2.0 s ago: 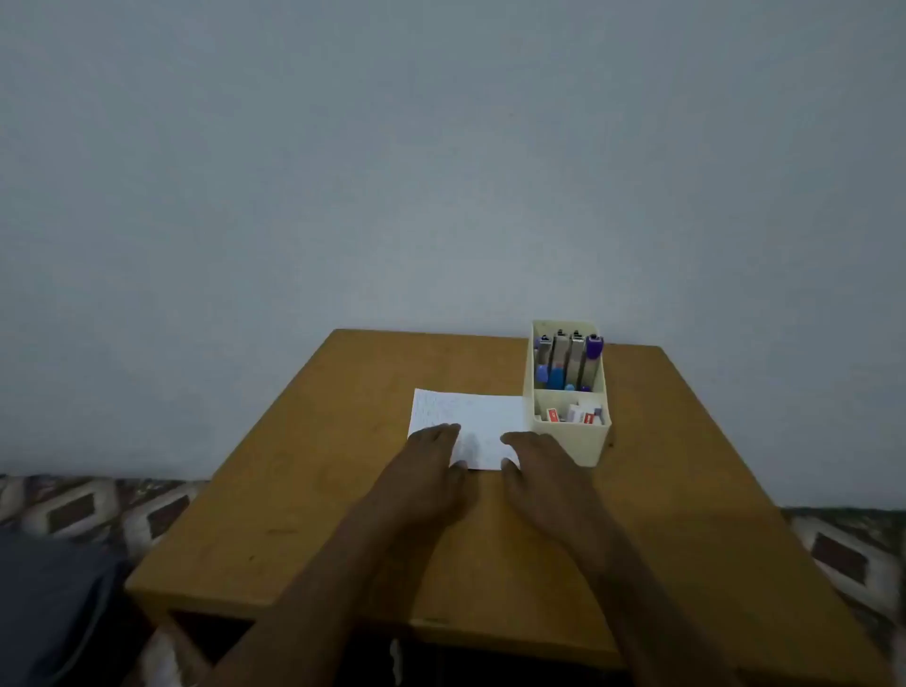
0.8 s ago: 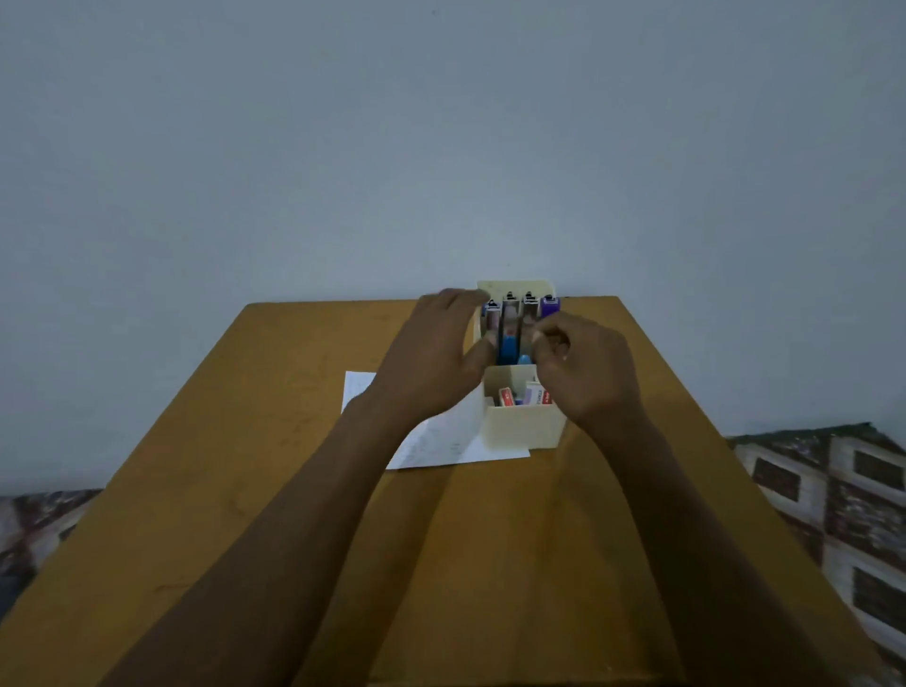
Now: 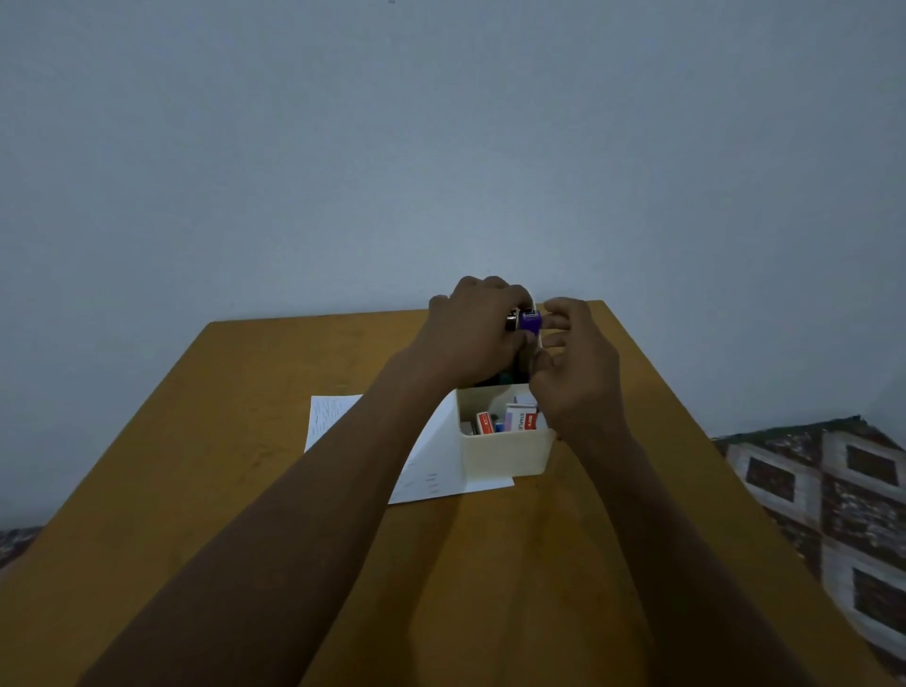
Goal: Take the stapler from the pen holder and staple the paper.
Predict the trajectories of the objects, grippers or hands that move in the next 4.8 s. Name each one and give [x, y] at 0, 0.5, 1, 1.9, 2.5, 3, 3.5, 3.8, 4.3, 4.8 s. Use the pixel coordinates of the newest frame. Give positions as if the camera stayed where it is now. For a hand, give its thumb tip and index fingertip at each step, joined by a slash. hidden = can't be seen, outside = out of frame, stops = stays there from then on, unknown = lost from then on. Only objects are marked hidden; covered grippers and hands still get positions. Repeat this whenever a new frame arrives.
purple and silver stapler: [528, 329] [525, 299] [365, 341] [373, 398] [382, 404] [389, 410] [390, 411] [390, 406] [361, 407] [365, 418]
left hand: [525, 329]/[526, 298] [518, 271]/[512, 255] [328, 318]/[335, 330] [371, 399]/[373, 401] [386, 401]/[389, 413] [391, 410]/[394, 419] [389, 412]/[392, 422] [390, 409]/[390, 416] [349, 382]/[356, 391] [336, 404]/[329, 399]
right hand: [529, 351]/[545, 306] [510, 332]/[528, 294] [371, 340]/[376, 315] [395, 395]/[397, 390] [403, 393]/[400, 396] [410, 396]/[403, 403] [411, 397]/[403, 404] [414, 401]/[406, 405] [409, 393]/[415, 383] [414, 393]/[430, 371]

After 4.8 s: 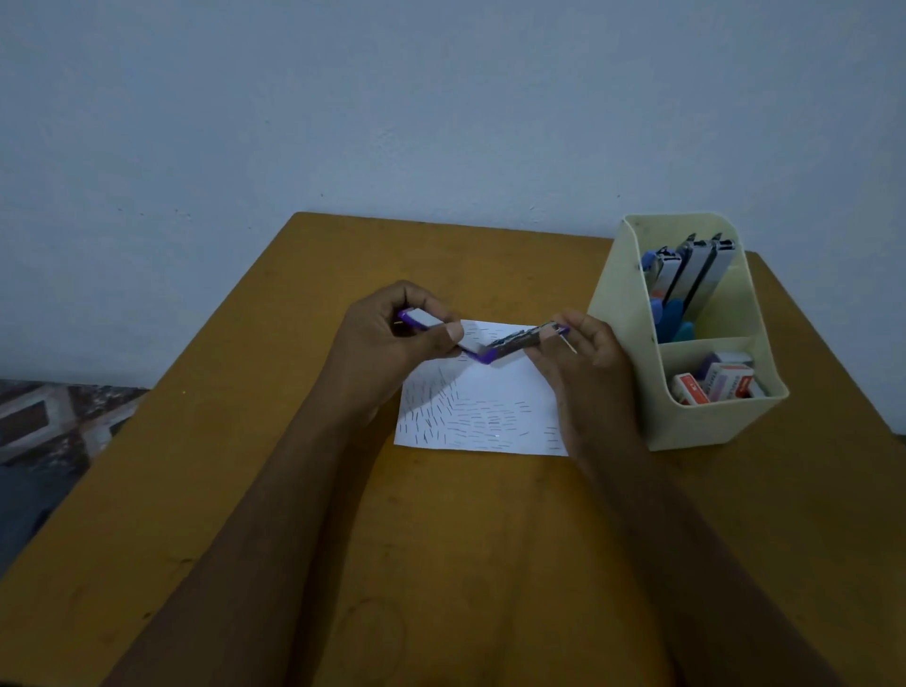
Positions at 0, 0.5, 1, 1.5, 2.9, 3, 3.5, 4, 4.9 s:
purple and silver stapler: [484, 350] [487, 365] [512, 352] [511, 356] [512, 357] [512, 357] [510, 357] [499, 378] [483, 401]
left hand: [456, 328]/[447, 320] [465, 383]/[467, 354] [506, 368]/[515, 318] [504, 370]/[526, 324] [488, 371]/[501, 366] [487, 375]/[497, 369] [491, 370]/[486, 370] [491, 334]/[501, 326] outside
right hand: [538, 329]/[557, 307] [554, 319]/[549, 319] [544, 318]/[523, 318] [541, 319]/[522, 321] [545, 319]/[531, 320] [545, 318]/[532, 319] [543, 323]/[528, 325] [538, 347]/[541, 339] outside

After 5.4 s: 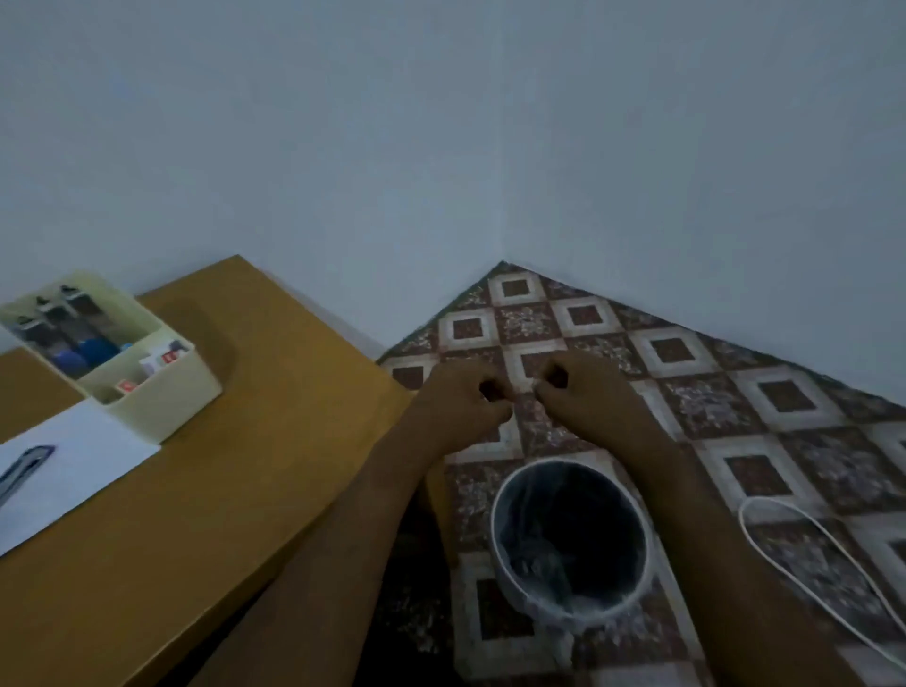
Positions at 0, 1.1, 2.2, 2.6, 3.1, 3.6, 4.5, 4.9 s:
white and red staple box sleeve: [167, 354] [167, 354] [160, 356] [115, 338] outside outside outside outside
left hand: [509, 399]/[514, 397] [336, 348]/[350, 351] [159, 344]/[146, 338] [126, 329]/[130, 318] outside outside outside outside
right hand: [538, 380]/[546, 393] [365, 370]/[368, 377] [181, 360]/[170, 343] [183, 357]/[165, 333] outside outside outside outside

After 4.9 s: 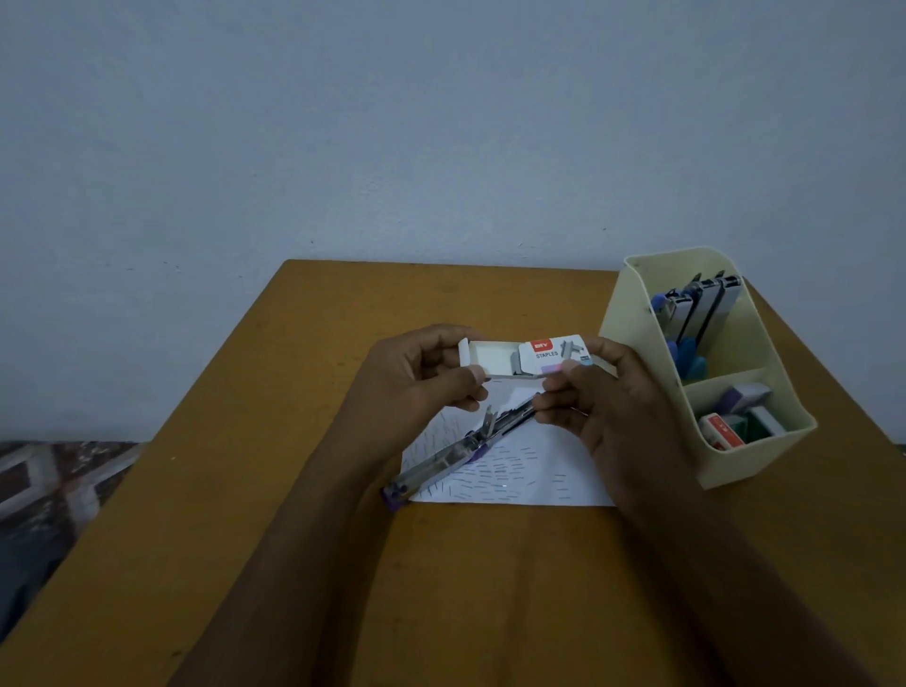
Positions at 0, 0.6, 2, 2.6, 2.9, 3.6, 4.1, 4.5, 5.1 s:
purple and silver stapler: [466, 450] [466, 450] [466, 450] [466, 450] [466, 450] [466, 450] [466, 450] [491, 437] [484, 433]
white and red staple box sleeve: [555, 354] [530, 358] [521, 374] [525, 361] stops
white staple box inner tray: [491, 358] [474, 357] [476, 375] [476, 362] [471, 353] [483, 348] stops
small strip of metal staples: hidden hidden hidden hidden hidden [524, 363] [513, 372] [512, 400] [504, 420]
left hand: [473, 372]/[486, 337] [462, 370]/[470, 343] [468, 378]/[469, 353] [458, 366]/[456, 347] [453, 354]/[447, 335] [459, 353]/[453, 325] [462, 397]/[478, 377] [493, 440]/[488, 423] [483, 431]/[477, 418]
right hand: [564, 358]/[565, 332] [549, 360]/[563, 328] [495, 386]/[493, 372] [514, 357]/[518, 354] [517, 360]/[522, 357] [532, 353]/[518, 347] [519, 375]/[512, 364] [518, 403]/[513, 396] [510, 423]/[500, 413]

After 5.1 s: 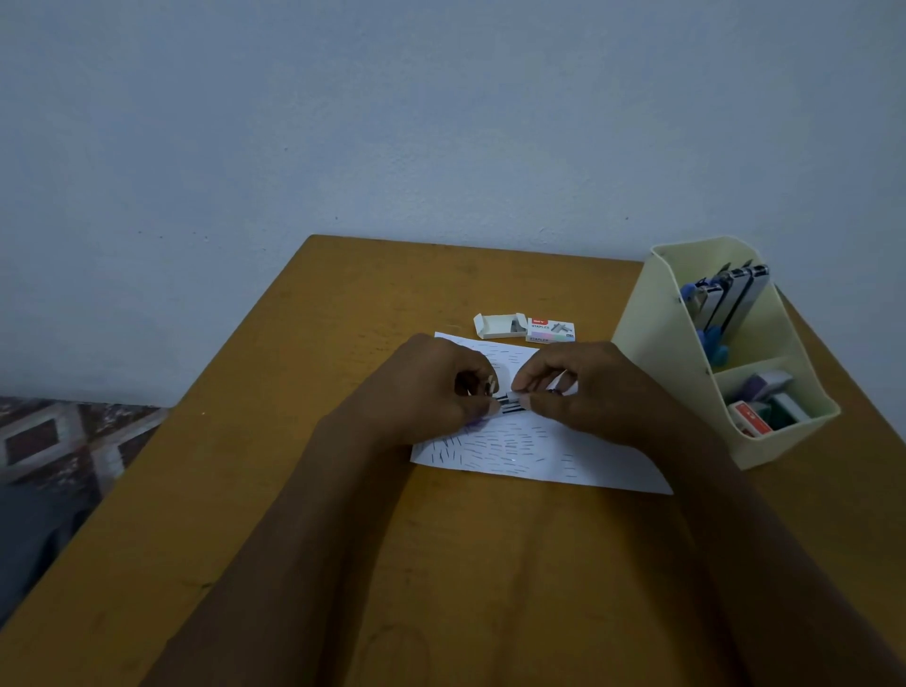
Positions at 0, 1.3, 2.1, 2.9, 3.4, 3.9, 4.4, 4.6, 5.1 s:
purple and silver stapler: [498, 407] [498, 403] [492, 398] [497, 377] [505, 374] [487, 358] [458, 329] [455, 328] [440, 313]
left hand: [497, 405]/[492, 392] [488, 401]/[484, 387] [481, 388]/[494, 383] [474, 393]/[472, 358] [497, 359]/[481, 297] [512, 378]/[499, 371] [469, 355]/[470, 349] [466, 354]/[468, 350] [459, 340]/[449, 337]
right hand: [523, 399]/[514, 389] [527, 414]/[518, 394] [532, 390]/[527, 384] [550, 346]/[545, 342] [547, 333]/[556, 320] [520, 332]/[525, 322] [509, 383]/[529, 341] [502, 388]/[531, 340] [504, 369]/[520, 359]

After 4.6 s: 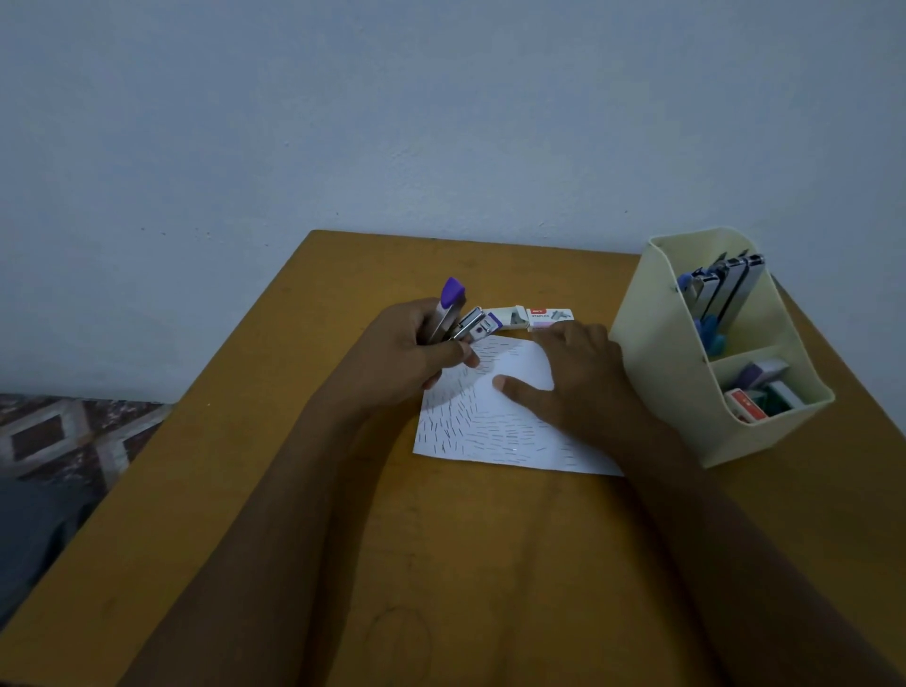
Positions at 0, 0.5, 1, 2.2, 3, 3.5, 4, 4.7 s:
purple and silver stapler: [454, 319] [440, 304] [427, 295] [393, 292] [402, 291] [394, 318] [438, 345] [458, 345]
white paper sheet with dash marks: [518, 408] [527, 416] [525, 400] [503, 388] [514, 374] [523, 344] [532, 323] [525, 306]
left hand: [465, 344]/[468, 340] [459, 331]/[449, 329] [476, 321]/[447, 322] [427, 330]/[421, 313] [427, 276]/[426, 314] [404, 286]/[411, 313] [453, 335]/[442, 352] [484, 363]/[443, 328]
right hand: [502, 379]/[530, 331] [504, 360]/[519, 350] [518, 339]/[535, 342] [574, 296]/[569, 282] [550, 320]/[562, 330] [571, 306]/[583, 303] [590, 295]/[598, 297] [593, 288]/[596, 287]

